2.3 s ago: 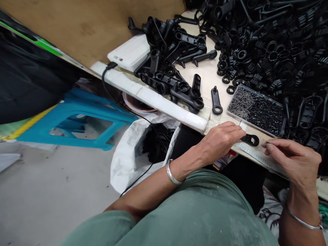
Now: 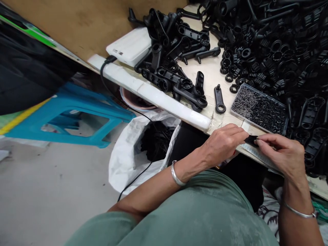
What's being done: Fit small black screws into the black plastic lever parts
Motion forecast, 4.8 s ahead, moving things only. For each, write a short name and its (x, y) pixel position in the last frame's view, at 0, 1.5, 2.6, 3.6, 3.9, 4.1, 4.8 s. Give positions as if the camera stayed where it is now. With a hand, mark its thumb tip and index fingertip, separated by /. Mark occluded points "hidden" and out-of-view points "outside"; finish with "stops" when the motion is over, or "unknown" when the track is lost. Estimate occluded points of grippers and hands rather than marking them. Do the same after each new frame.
black plastic lever with ring end: (250, 139) (251, 140) (250, 141) (252, 141) (257, 143) stops
left hand: (244, 139)/(245, 141) (244, 140)/(246, 142) (245, 141)/(246, 141) (250, 143)/(249, 141) (253, 135)/(251, 140) (249, 134)/(250, 139) (250, 136)/(253, 142)
right hand: (258, 141)/(257, 141) (259, 141)/(258, 141) (267, 147)/(268, 146) (262, 144)/(263, 144) (264, 147)/(265, 147) (265, 148)/(265, 148) (260, 145)/(261, 146)

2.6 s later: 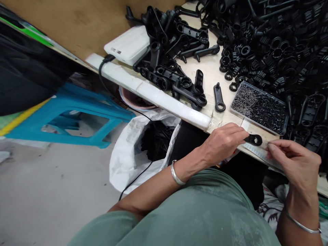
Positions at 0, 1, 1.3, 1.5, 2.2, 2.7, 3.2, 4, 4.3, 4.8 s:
black plastic lever with ring end: (250, 139) (252, 139) (256, 141) (257, 141) (257, 141) (254, 140) (252, 140) (254, 137) (254, 135) (252, 135)
left hand: (245, 139)/(246, 139) (250, 141)/(248, 139) (252, 133)/(251, 138) (248, 132)/(250, 137) (250, 134)/(253, 140) (245, 141)/(253, 139) (246, 142)/(253, 138) (245, 137)/(259, 137) (248, 134)/(254, 137) (247, 137)/(253, 137)
right hand: (267, 144)/(268, 144) (262, 142)/(263, 142) (264, 145)/(264, 145) (265, 146)/(264, 145) (260, 143)/(261, 144) (261, 143)/(262, 144) (258, 146)/(255, 146) (263, 141)/(262, 142) (260, 144)/(258, 141) (256, 137)/(254, 138)

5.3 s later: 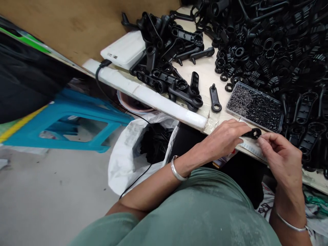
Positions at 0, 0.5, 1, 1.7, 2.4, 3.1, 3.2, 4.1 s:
left hand: (243, 138)/(252, 134) (246, 150)/(251, 155) (241, 134)/(246, 139) (241, 134)/(245, 138) (243, 134)/(248, 137) (250, 144)/(252, 143) (249, 143)/(252, 143) (244, 141)/(247, 144)
right hand: (259, 139)/(259, 139) (250, 150)/(247, 154) (249, 133)/(247, 136) (254, 135)/(253, 139) (253, 139)/(254, 142) (254, 146)/(250, 146) (253, 146)/(249, 149) (247, 144)/(244, 144)

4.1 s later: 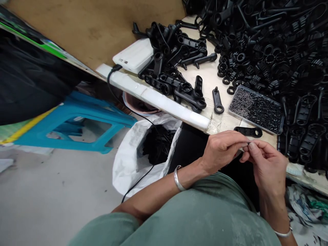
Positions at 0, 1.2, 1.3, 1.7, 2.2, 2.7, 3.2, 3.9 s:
black plastic lever with ring end: (248, 131) (248, 131) (248, 131) (251, 131) (248, 139) (247, 138) (247, 139) (245, 139)
left hand: (246, 141)/(249, 144) (248, 144)/(249, 145) (248, 144)/(248, 145) (247, 138)/(251, 135) (241, 141)/(242, 143) (241, 140)/(242, 144) (241, 141)/(243, 144) (242, 143)/(241, 146)
right hand: (248, 144)/(246, 144) (249, 146)/(247, 144) (248, 145)/(246, 144) (259, 147)/(259, 147) (260, 144)/(257, 146) (253, 143)/(252, 146) (254, 140)/(253, 144) (256, 148)/(253, 148)

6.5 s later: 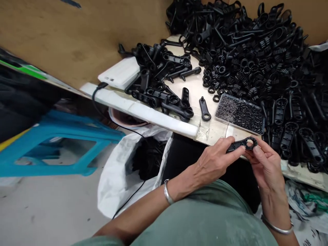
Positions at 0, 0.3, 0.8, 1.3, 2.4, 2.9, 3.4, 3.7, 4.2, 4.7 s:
black plastic lever with ring end: (204, 109) (204, 109) (204, 109) (204, 109) (204, 109) (204, 108) (227, 125) (232, 131) (233, 134) (229, 133)
left hand: (229, 153)/(244, 148) (233, 156)/(245, 149) (238, 155)/(245, 143) (236, 155)/(243, 144) (198, 119)/(203, 116) (206, 120)/(205, 123) (217, 123)/(217, 125) (220, 124)/(221, 130) (222, 127)/(220, 127) (225, 143)/(224, 136)
right hand: (253, 146)/(251, 138) (254, 148)/(253, 139) (252, 143)/(251, 135) (244, 143)/(247, 130) unknown

